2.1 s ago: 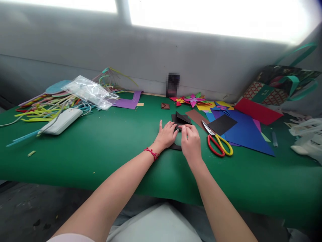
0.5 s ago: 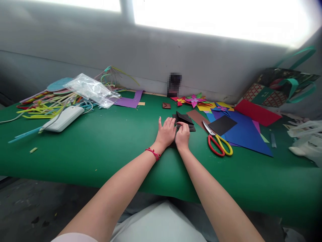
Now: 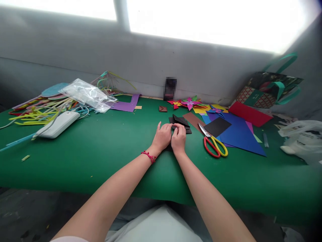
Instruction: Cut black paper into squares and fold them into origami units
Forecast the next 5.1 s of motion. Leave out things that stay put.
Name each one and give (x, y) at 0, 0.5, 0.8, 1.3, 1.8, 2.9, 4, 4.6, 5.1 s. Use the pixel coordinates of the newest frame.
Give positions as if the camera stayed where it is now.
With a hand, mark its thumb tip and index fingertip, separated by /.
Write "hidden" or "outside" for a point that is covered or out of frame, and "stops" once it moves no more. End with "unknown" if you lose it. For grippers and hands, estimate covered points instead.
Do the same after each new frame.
folded black paper: (171, 141) (169, 148) (168, 152) (166, 157) (165, 156) (172, 131) (176, 136) stops
left hand: (171, 130)/(174, 125) (171, 140)/(166, 139) (170, 143)/(168, 141) (169, 151)/(169, 147) (172, 143)/(171, 144) (179, 134)/(177, 142) (178, 136)/(177, 146) (178, 138)/(174, 147) (161, 118)/(165, 127)
right hand: (179, 129)/(174, 126) (191, 129)/(186, 124) (189, 128)/(186, 125) (179, 136)/(177, 136) (178, 151)/(178, 150) (183, 137)/(184, 134) (183, 134)/(183, 140) (182, 137)/(183, 142) (180, 138)/(180, 140)

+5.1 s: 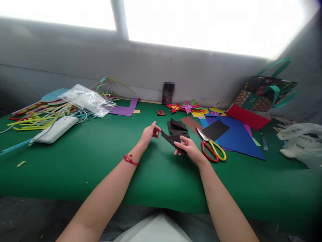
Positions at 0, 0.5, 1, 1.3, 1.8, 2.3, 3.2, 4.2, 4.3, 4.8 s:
folded black paper: (174, 141) (168, 147) (173, 135) (171, 142) (174, 140) (176, 140) (176, 139) (181, 138) stops
left hand: (158, 123)/(162, 132) (166, 139)/(165, 142) (170, 136)/(168, 141) (173, 140)/(172, 147) (174, 142)/(175, 146) (175, 144)/(176, 149) (176, 144)/(176, 155) (177, 144)/(175, 150) (176, 141)/(175, 148) (177, 140)/(176, 153)
right hand: (177, 142)/(177, 144) (173, 150)/(172, 151) (181, 136)/(179, 136) (176, 140)/(175, 144) (179, 138)/(178, 142) (183, 134)/(181, 145) (178, 139)/(178, 145) (178, 138)/(177, 146) (179, 137)/(178, 146) (180, 136)/(179, 145)

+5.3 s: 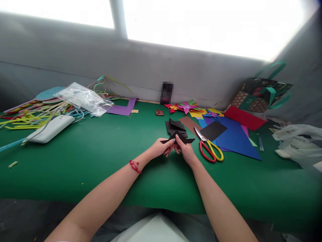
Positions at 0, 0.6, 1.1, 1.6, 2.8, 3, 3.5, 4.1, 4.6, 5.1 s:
folded black paper: (178, 137) (177, 137) (178, 137) (177, 138) (175, 136) (175, 136) (173, 137) (173, 135) (172, 134) (176, 133)
left hand: (175, 140)/(171, 151) (175, 141)/(172, 153) (175, 141)/(174, 154) (171, 136)/(173, 153) (173, 137)/(171, 148) (170, 133)/(171, 146) (169, 133)/(166, 146) (168, 132)/(162, 145) (166, 131)/(164, 144) (169, 133)/(173, 140)
right hand: (177, 137)/(175, 147) (178, 137)/(180, 149) (177, 136)/(180, 148) (177, 136)/(179, 147) (182, 135)/(183, 144) (182, 134)/(182, 143) (179, 138)/(180, 145) (181, 136)/(183, 147) (181, 135)/(180, 144) (184, 133)/(182, 137)

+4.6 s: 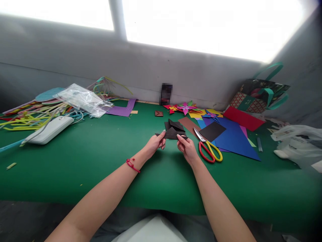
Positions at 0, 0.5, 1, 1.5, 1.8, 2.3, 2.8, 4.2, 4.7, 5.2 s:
folded black paper: (171, 134) (175, 134) (168, 137) (167, 143) (167, 140) (167, 142) (176, 135) (167, 139) (167, 136) (169, 137)
left hand: (165, 132)/(164, 145) (168, 133)/(172, 141) (166, 132)/(170, 132) (170, 141)/(170, 143) (168, 138)/(169, 138) (167, 138)/(167, 139) (164, 131)/(171, 142) (167, 139)/(168, 139) (172, 141)/(172, 138) (172, 140)/(173, 136)
right hand: (180, 136)/(180, 144) (183, 134)/(181, 138) (176, 142)/(171, 136) (172, 142)/(170, 146) (173, 141)/(170, 135) (173, 147)/(168, 143) (180, 136)/(180, 140) (174, 146)/(170, 141) (173, 141)/(174, 143) (174, 140)/(173, 138)

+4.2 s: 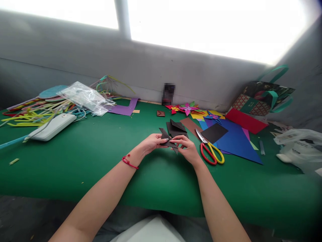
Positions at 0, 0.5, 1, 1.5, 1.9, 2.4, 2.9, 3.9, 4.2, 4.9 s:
folded black paper: (169, 140) (169, 137) (171, 137) (173, 137) (173, 136) (174, 136) (177, 136) stops
left hand: (169, 140)/(170, 140) (174, 141)/(174, 139) (174, 140)/(175, 136) (177, 143)/(176, 139) (176, 142)/(173, 142) (176, 143)/(173, 144) (176, 143)/(176, 145) (175, 139)/(176, 144) (174, 137)/(177, 143) (175, 140)/(177, 145)
right hand: (176, 146)/(172, 141) (175, 142)/(176, 144) (176, 140)/(175, 138) (178, 138)/(180, 143) (179, 138)/(180, 143) (179, 138)/(180, 143) (182, 137)/(182, 142) stops

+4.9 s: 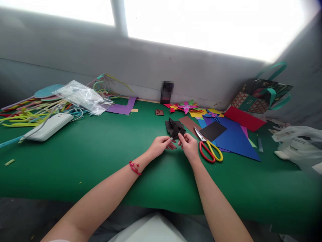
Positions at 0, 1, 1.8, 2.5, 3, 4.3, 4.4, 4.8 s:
folded black paper: (176, 133) (172, 135) (171, 135) (171, 135) (171, 135) (173, 140) stops
left hand: (174, 139)/(176, 144) (174, 141)/(174, 145) (175, 140)/(174, 143) (174, 142)/(175, 147) (175, 142)/(175, 148) (177, 144)/(177, 153) (178, 145)/(177, 153) (177, 144)/(177, 156)
right hand: (181, 135)/(181, 141) (176, 137)/(177, 144) (176, 137)/(178, 144) (176, 138)/(179, 145) (175, 139)/(178, 144) (177, 137)/(178, 142) stops

